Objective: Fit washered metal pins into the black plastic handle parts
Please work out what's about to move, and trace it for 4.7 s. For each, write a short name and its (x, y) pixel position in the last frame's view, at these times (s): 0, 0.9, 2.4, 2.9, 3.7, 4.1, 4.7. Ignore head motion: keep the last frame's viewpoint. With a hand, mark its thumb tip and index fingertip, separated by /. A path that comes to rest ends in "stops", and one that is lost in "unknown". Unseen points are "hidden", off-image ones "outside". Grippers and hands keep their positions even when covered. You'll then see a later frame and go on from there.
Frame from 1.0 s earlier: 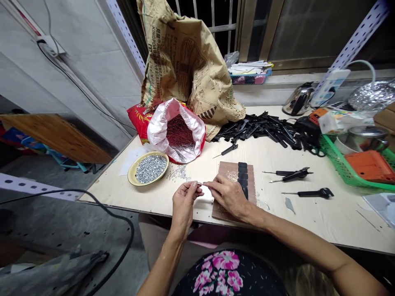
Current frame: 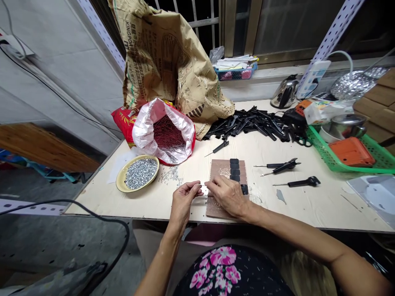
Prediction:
black plastic handle with metal pin: (232, 187) (232, 189) hidden (262, 184) (299, 165) stops
black plastic handle with metal pin: (220, 146) (220, 146) (220, 146) (220, 146) (220, 146) (217, 148) (225, 160)
left hand: (200, 186)/(200, 183) (205, 183)/(203, 182) (225, 189)/(223, 175) (225, 189)/(224, 175) (223, 191)/(223, 177) (176, 192)/(178, 186) (183, 183)/(185, 186)

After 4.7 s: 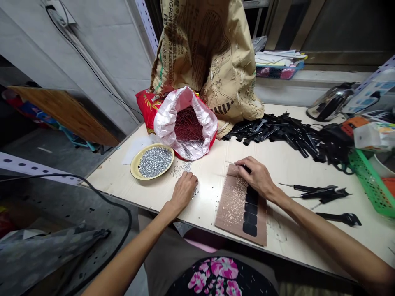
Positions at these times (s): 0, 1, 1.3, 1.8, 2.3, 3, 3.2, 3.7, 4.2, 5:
black plastic handle with metal pin: (246, 169) (256, 196) (257, 196) (256, 196) (277, 193) (285, 189) (283, 201) (302, 205) (307, 207) (313, 201)
left hand: (196, 182)/(197, 185) (223, 185)/(220, 180) (227, 185)/(224, 182) (227, 187)/(226, 183) (237, 189)/(234, 179) (243, 198)/(244, 184) (243, 198)/(244, 184) (242, 198)/(244, 185) (243, 198)/(245, 185) (253, 203)/(256, 193)
right hand: (240, 167)/(235, 165) (234, 190)/(229, 186) (237, 189)/(234, 187) (236, 191)/(234, 189) (260, 185)/(256, 183) (273, 193)/(268, 196) (270, 201)/(266, 205) (285, 199)/(280, 197) (292, 200)/(288, 199) (266, 191)/(256, 186)

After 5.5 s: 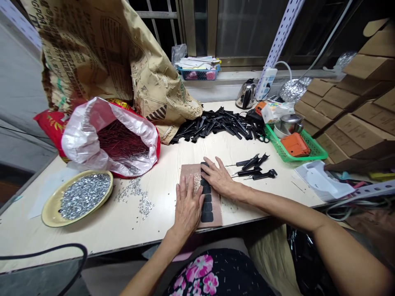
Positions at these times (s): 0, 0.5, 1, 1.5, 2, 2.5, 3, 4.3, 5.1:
bunch of black handles with fitted pins: (255, 167) (255, 167) (255, 167) (255, 167) (255, 167) (255, 167) (255, 167) (255, 167) (251, 154)
left hand: (203, 195)/(203, 186) (202, 195)/(204, 187) (189, 206)/(189, 192) (193, 213)/(193, 199) (192, 214)/(192, 200) (156, 215)/(156, 202) (133, 204)/(136, 194) unknown
right hand: (208, 175)/(203, 175) (208, 166)/(202, 167) (210, 186)/(200, 184) (210, 198)/(200, 196) (220, 187)/(207, 182) (187, 184)/(177, 182) (135, 168)/(139, 166) (209, 170)/(199, 158) (254, 159)/(251, 152)

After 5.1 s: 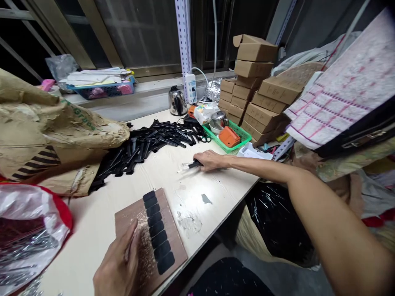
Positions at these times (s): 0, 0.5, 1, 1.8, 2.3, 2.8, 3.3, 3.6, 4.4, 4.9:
bunch of black handles with fitted pins: (197, 163) (282, 168) (271, 212) hidden hidden hidden hidden hidden hidden hidden
bunch of black plastic handles: hidden hidden hidden hidden hidden (169, 148) (171, 157) (143, 172) (103, 191) (105, 213)
single black plastic handle: hidden hidden hidden hidden hidden hidden hidden hidden (162, 182) (112, 195)
right hand: (201, 167)/(196, 161) (276, 177)/(275, 163) (262, 234)/(261, 212) (266, 218)/(272, 201) (180, 156)/(179, 144) (173, 156)/(171, 140) (171, 160)/(171, 146) (152, 182)/(149, 158) (165, 184)/(165, 179) (105, 190)/(116, 192)

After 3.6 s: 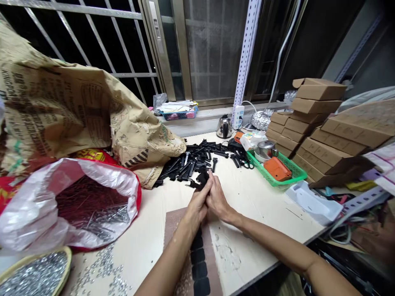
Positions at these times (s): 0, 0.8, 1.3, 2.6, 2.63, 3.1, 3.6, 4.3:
bunch of black plastic handles: (201, 182) (176, 189) (176, 207) (75, 281) (74, 283) (94, 277) (71, 293) (76, 282)
single black plastic handle: hidden (214, 196) (184, 194) hidden hidden hidden hidden hidden
left hand: (212, 180)/(213, 178) (185, 181)/(184, 179) (190, 211)/(187, 200) (100, 269)/(101, 265) (101, 268)/(101, 264) (116, 263)/(107, 261) (99, 274)/(95, 270) (100, 272)/(98, 268)
right hand: (205, 193)/(208, 171) (218, 198)/(216, 194) (182, 189)/(185, 193) (104, 216)/(99, 216) (102, 214)/(97, 216) (88, 244)/(78, 232) (114, 221)/(119, 217) (101, 236)/(106, 237)

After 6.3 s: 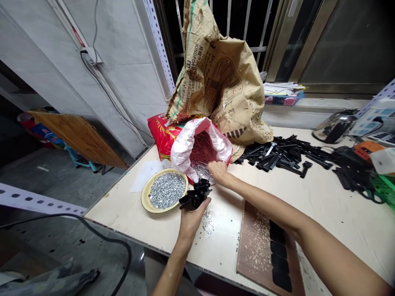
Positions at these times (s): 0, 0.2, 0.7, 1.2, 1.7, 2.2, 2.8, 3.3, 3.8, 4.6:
bunch of black plastic handles: (196, 195) (196, 194) (204, 193) (201, 195) (200, 195) (190, 189) (207, 186) (213, 186) (201, 180) (224, 169)
left hand: (210, 199)/(205, 194) (209, 198)/(205, 192) (213, 198)/(209, 194) (211, 200)/(208, 197) (212, 195)/(207, 189) (206, 194)/(202, 192) (215, 193)/(211, 189) (220, 195)/(217, 189) (218, 185)/(216, 186) (230, 169)/(225, 165)
right hand: (214, 168)/(212, 167) (220, 162)/(216, 161) (217, 176)/(206, 170) (208, 180)/(197, 174) (204, 186)/(194, 177) (215, 179)/(217, 182) (212, 170)/(205, 172) (216, 179)/(205, 180) (221, 166)/(220, 157) (230, 166)/(228, 157)

